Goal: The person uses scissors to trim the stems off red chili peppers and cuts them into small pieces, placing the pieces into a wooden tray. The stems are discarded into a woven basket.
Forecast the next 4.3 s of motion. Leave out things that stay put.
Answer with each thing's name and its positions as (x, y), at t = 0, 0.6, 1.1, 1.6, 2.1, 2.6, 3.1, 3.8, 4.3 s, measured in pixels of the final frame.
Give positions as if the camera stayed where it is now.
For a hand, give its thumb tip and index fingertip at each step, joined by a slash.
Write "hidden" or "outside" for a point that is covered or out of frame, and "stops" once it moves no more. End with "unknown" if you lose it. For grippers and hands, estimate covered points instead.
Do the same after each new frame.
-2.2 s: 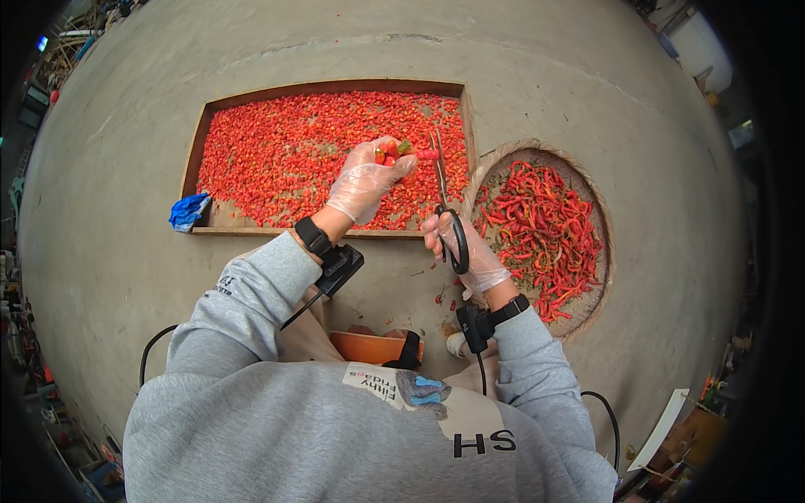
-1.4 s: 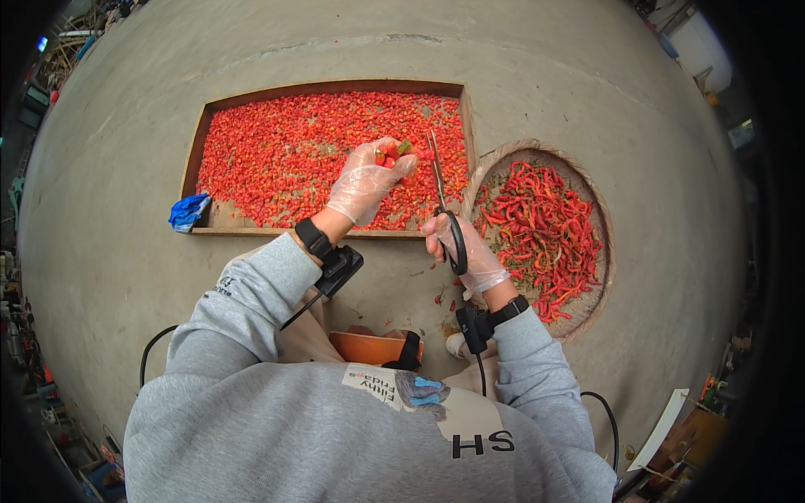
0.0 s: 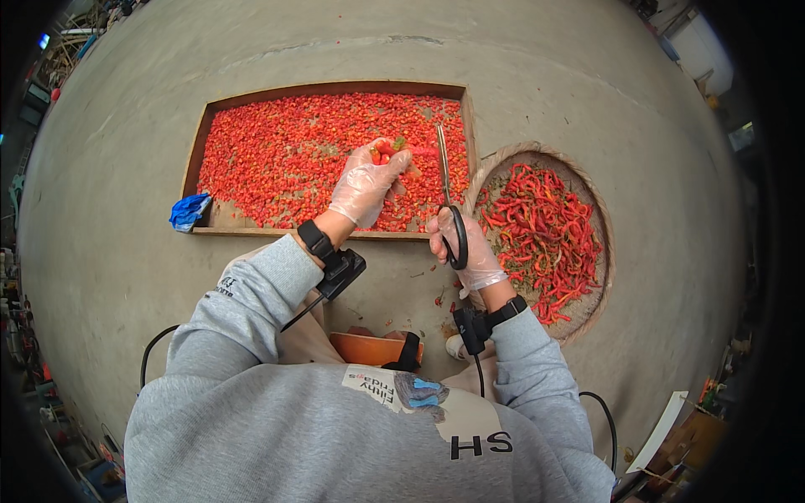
black-handled scissors: (449, 201) (443, 205) (440, 206) (435, 212) (467, 195) (449, 203) (440, 209) stops
left hand: (409, 153)/(404, 159) (413, 156)/(409, 159) (417, 158)/(411, 161) (410, 151)/(407, 156) (400, 140)/(406, 133) (415, 155)/(419, 163) (408, 153)/(408, 165) (413, 156)/(409, 165) (409, 153)/(410, 157)
right hand: (442, 211)/(430, 230) (437, 214)/(428, 236) (436, 217)/(424, 234) (429, 226)/(424, 238) (456, 201)/(445, 220) (441, 212)/(429, 229) (437, 218)/(424, 236) stops

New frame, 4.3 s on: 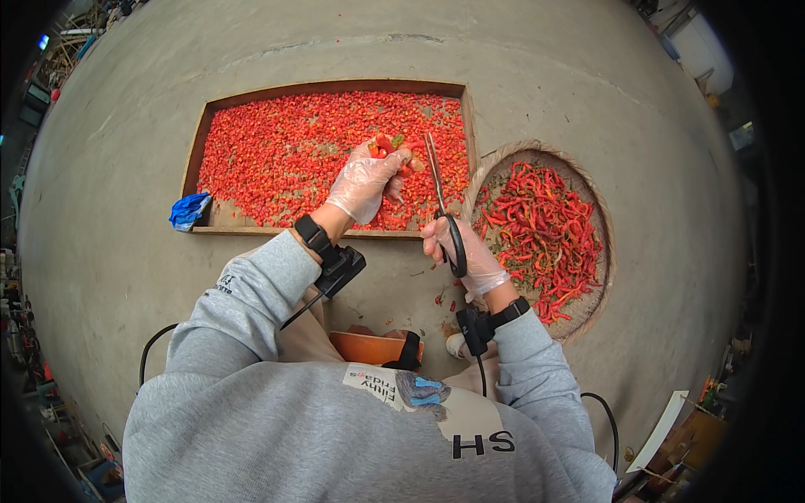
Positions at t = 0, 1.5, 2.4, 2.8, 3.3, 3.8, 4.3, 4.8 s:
bunch of red chili peppers: (389, 147) (390, 144) (391, 143) (396, 149) (390, 148) (403, 156) (388, 148) (392, 143)
right hand: (438, 221)/(427, 236) (445, 222)/(425, 240) (444, 222)/(428, 241) (438, 226)/(432, 240) (428, 239)/(442, 235) (427, 225)/(439, 221) (441, 200)/(430, 221) (440, 204)/(429, 223)

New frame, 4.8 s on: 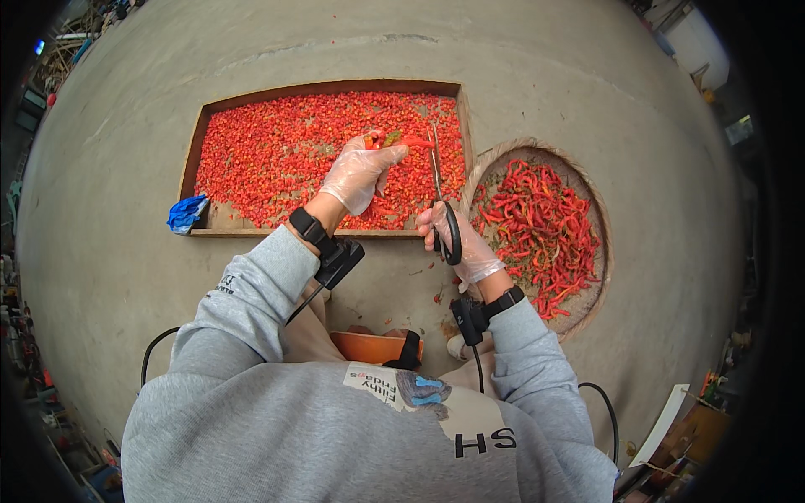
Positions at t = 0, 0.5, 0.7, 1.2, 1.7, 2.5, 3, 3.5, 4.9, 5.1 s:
bunch of red chili peppers: (389, 142) (387, 143) (387, 139) (398, 151) (402, 152) (403, 155) (401, 150) (404, 152) (402, 147) (399, 146)
left hand: (404, 148)/(395, 154) (405, 151)/(393, 139) (403, 149)/(394, 137) (406, 158)/(405, 145) (405, 159)/(406, 145) (411, 159)/(407, 146) (407, 156)/(406, 142) (411, 160)/(411, 147) stops
right hand: (437, 202)/(426, 221) (436, 204)/(429, 223) (442, 208)/(424, 226) (439, 205)/(429, 228) (445, 208)/(424, 227) (439, 210)/(425, 231) (445, 213)/(423, 230) (440, 209)/(427, 234) (452, 208)/(423, 229) (449, 205)/(427, 228)

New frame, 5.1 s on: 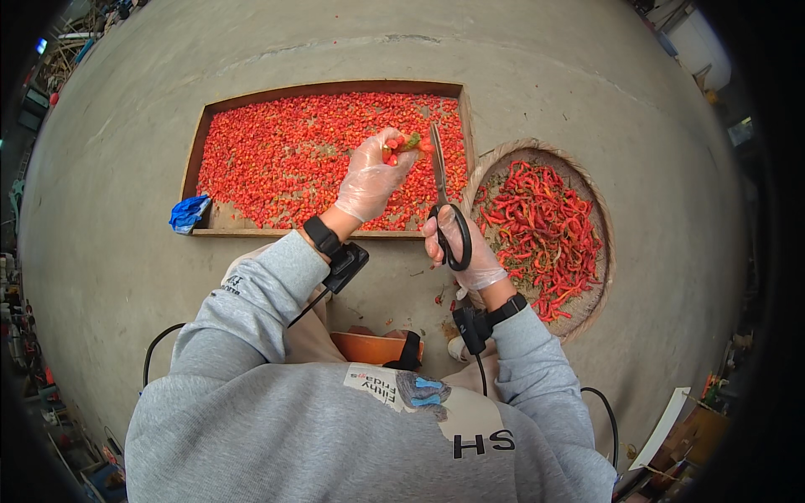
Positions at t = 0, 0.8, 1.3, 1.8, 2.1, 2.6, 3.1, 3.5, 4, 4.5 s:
bunch of red chili peppers: (400, 147) (400, 152) (392, 144) (394, 145) (394, 145) (398, 150) (397, 148) (397, 147) (399, 155) (406, 182)
left hand: (415, 153)/(411, 149) (421, 161)/(417, 157) (416, 152)/(411, 151) (416, 152)/(409, 150) (415, 150)/(408, 144) (420, 157)/(411, 152) (415, 151)/(414, 162) (414, 150)/(407, 152) (407, 145)/(412, 160) (418, 157)/(423, 177)
right hand: (449, 207)/(427, 230) (443, 210)/(426, 228) (444, 211)/(429, 231) stops

